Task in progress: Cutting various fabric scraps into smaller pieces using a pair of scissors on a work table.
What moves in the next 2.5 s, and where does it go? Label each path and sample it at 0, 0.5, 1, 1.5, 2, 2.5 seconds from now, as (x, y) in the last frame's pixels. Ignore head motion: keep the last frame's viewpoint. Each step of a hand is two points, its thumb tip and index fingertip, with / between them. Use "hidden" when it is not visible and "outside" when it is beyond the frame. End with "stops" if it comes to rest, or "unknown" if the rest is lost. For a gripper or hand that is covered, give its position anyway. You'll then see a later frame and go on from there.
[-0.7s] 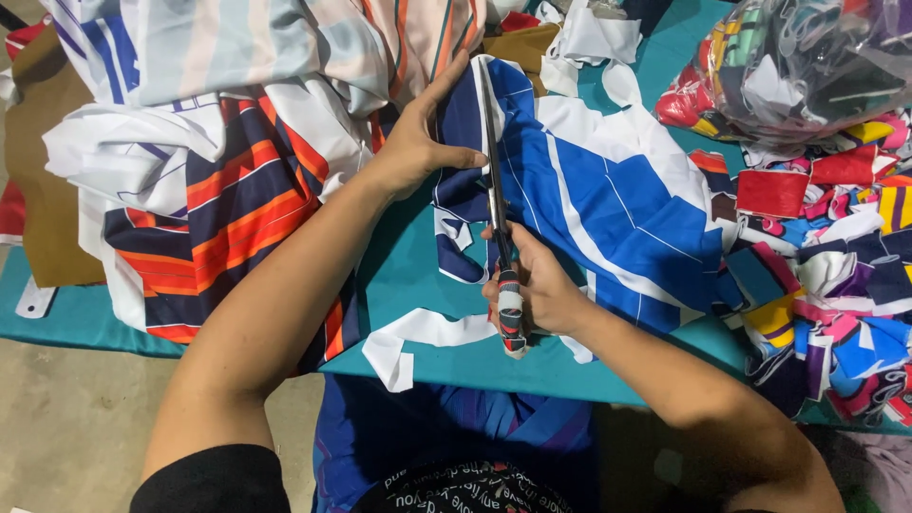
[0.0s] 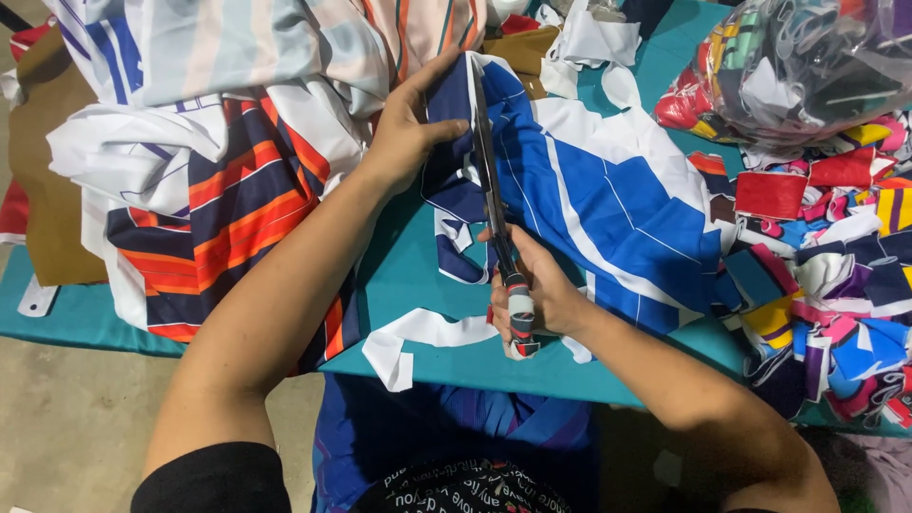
left hand: (468, 128)/(457, 51) (486, 160)/(466, 61) (485, 159)/(466, 61) (487, 164)/(467, 62) (459, 114)/(455, 57) (453, 77)/(460, 114)
right hand: (503, 234)/(474, 245) (499, 276)/(484, 245) (511, 270)/(484, 242) (479, 281)/(480, 231) (479, 290)/(472, 235) (478, 300)/(467, 241)

